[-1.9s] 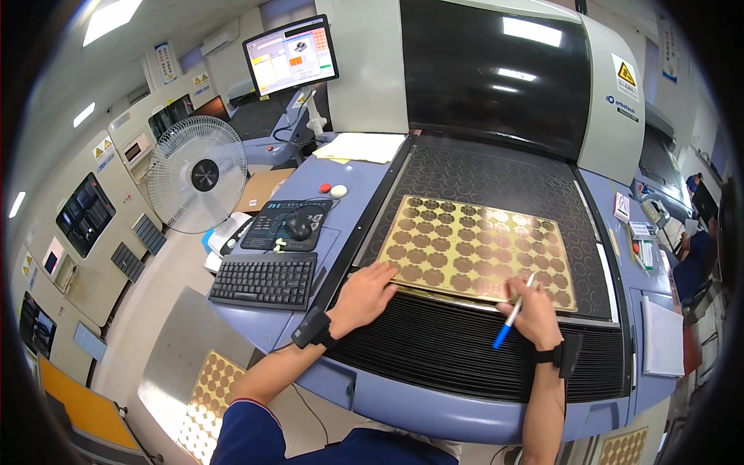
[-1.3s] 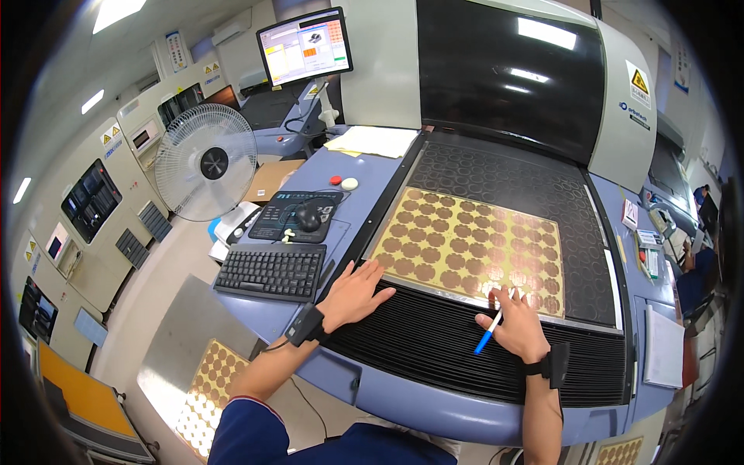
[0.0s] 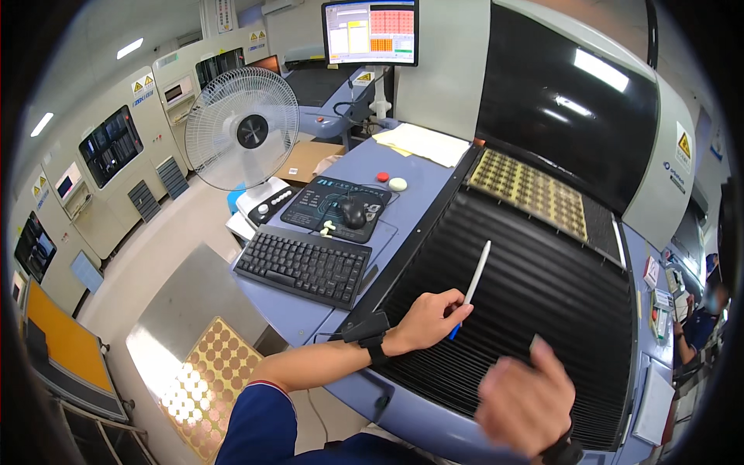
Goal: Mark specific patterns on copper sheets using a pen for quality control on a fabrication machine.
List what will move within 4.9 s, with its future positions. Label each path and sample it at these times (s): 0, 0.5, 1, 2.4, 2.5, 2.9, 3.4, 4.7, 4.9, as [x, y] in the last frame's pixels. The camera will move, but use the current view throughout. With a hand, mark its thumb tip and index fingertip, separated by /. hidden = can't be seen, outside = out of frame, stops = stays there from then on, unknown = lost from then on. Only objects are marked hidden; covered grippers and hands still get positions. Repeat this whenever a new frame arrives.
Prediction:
white pen with blue cap: [472, 288] [481, 310] [480, 315] [484, 315] stops
left hand: [472, 308]/[463, 313] [473, 330]/[465, 326] [472, 335]/[466, 330] [470, 336]/[465, 332] stops
right hand: [489, 392]/[483, 382] outside/[425, 455] outside/[423, 456] outside outside outside outside outside outside

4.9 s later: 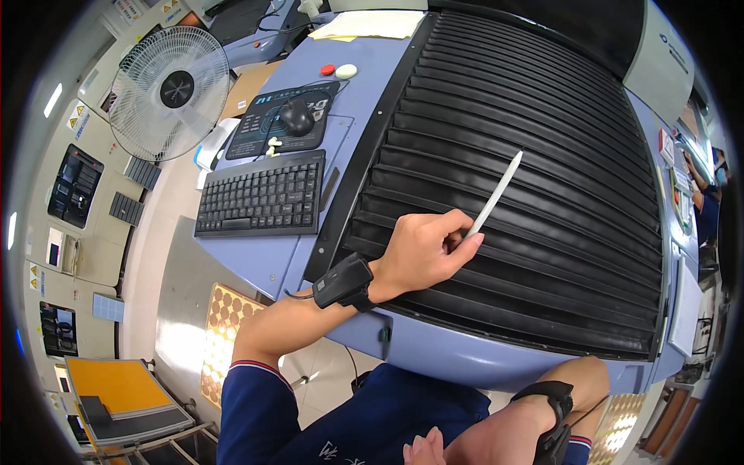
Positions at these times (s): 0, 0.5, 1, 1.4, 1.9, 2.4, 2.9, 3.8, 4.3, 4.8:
right hand: outside/[417, 453] outside/[421, 449] outside/[416, 462] outside/[420, 463] outside/[420, 456] outside outside/[419, 464] outside/[423, 464] outside/[421, 463] outside

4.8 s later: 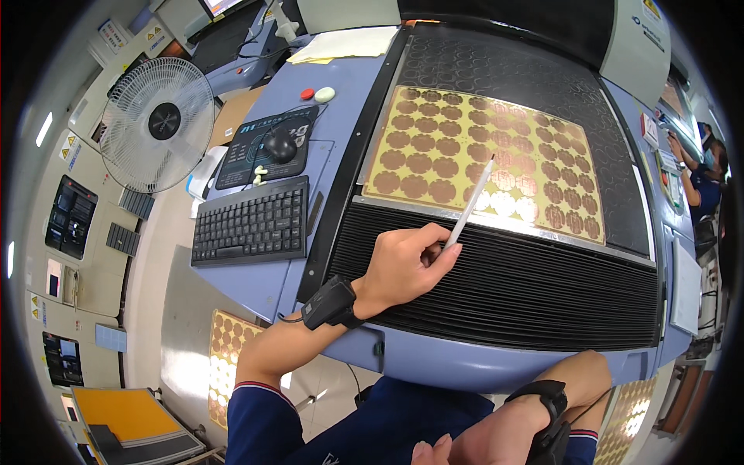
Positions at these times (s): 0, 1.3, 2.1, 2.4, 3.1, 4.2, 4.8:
white pen with blue cap: [467, 209] [473, 210] [513, 245] [552, 217] hidden [548, 234] [527, 267]
yellow sheet with copper circles: [486, 159] [486, 159] [486, 159] [478, 146] [595, 102] [500, 143] [499, 155]
left hand: [454, 249]/[447, 243] [463, 246]/[453, 240] [485, 276]/[475, 264] [431, 200]/[402, 171] [474, 212]/[455, 156] [432, 200]/[408, 162] [413, 220]/[388, 182]
right hand: outside [447, 348]/[418, 342] [512, 250]/[518, 214] [541, 204]/[546, 179] [649, 137]/[644, 128] [531, 222]/[543, 199] [508, 256]/[532, 224]

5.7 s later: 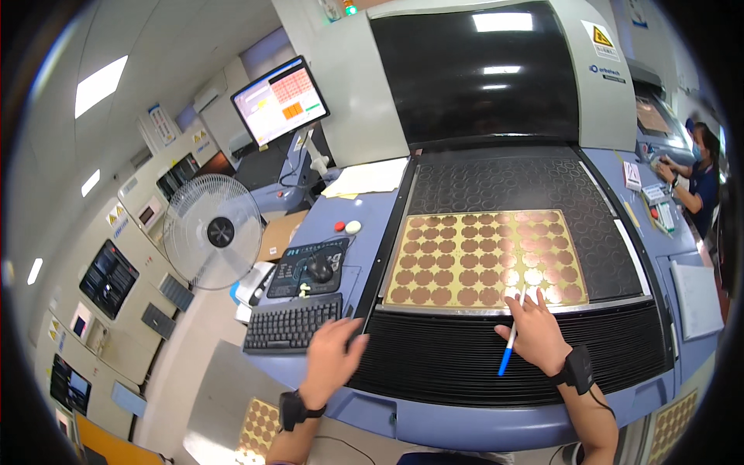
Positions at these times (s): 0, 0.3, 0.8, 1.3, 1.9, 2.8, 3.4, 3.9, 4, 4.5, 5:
white pen with blue cap: [513, 332] [478, 350] [485, 369] stops
yellow sheet with copper circles: [486, 259] [478, 154] stops
left hand: [363, 339]/[357, 323] [458, 333]/[461, 318] [460, 366]/[460, 358] [462, 371]/[461, 366] [464, 376]/[463, 371] stops
right hand: [497, 331]/[509, 300] [467, 337]/[463, 319] [469, 355]/[465, 339] stops

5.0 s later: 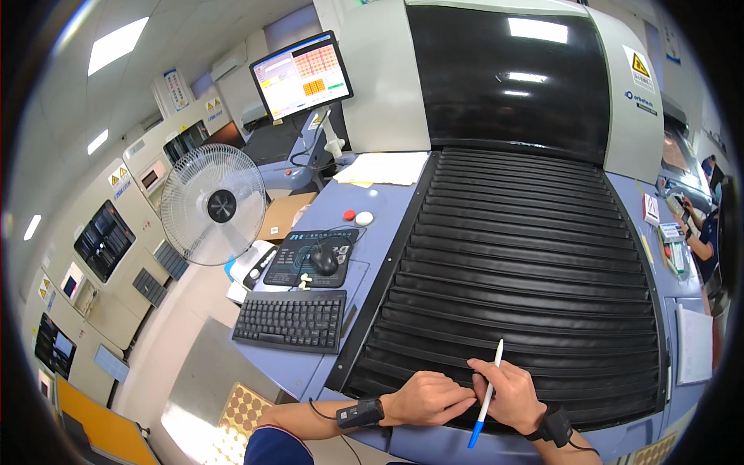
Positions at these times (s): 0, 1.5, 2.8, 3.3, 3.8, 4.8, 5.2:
white pen with blue cap: [488, 394] [494, 345] [521, 326] [596, 436] [576, 420] stops
yellow sheet with copper circles: hidden [566, 186] [518, 274] [451, 367] stops
left hand: [470, 400]/[466, 397] [405, 302]/[395, 290] [355, 289]/[352, 271] [308, 373]/[315, 362] [318, 375]/[320, 360] [319, 381]/[313, 358] [312, 387]/[303, 360]
right hand: [477, 379]/[473, 362] [492, 335]/[501, 319] [512, 325]/[531, 302] [575, 417]/[570, 401] [545, 412]/[546, 408] [540, 419]/[543, 418] [542, 417]/[545, 417]

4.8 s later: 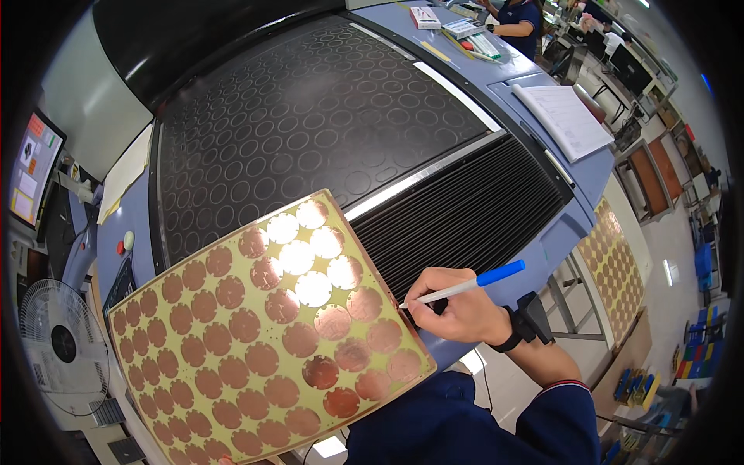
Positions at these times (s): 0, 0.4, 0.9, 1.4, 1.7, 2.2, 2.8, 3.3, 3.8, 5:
white pen with blue cap: [463, 286] [463, 287] [516, 303] [498, 278] [527, 252] [565, 300] [579, 321] [647, 320] [681, 381] [328, 264]
yellow sheet with copper circles: [256, 337] [255, 341] [202, 384] outside outside outside hidden hidden hidden outside
yellow sheet with copper circles: [613, 267] [613, 267] [613, 267] hidden hidden hidden [606, 274] [653, 242] [695, 163] [241, 200]
left hand: [212, 423]/[191, 408] [215, 432]/[190, 417] outside outside outside outside [251, 451]/[248, 451] [205, 425]/[203, 418] [205, 423]/[207, 413] [213, 422]/[212, 416]
right hand: [413, 308]/[416, 304] [414, 305]/[418, 302] [467, 291]/[469, 289] [468, 276]/[470, 266] [530, 260]/[528, 248] [612, 249]/[610, 237] [588, 313]/[596, 303] [654, 311]/[657, 305] [703, 318]/[708, 302] [304, 287]/[292, 238]

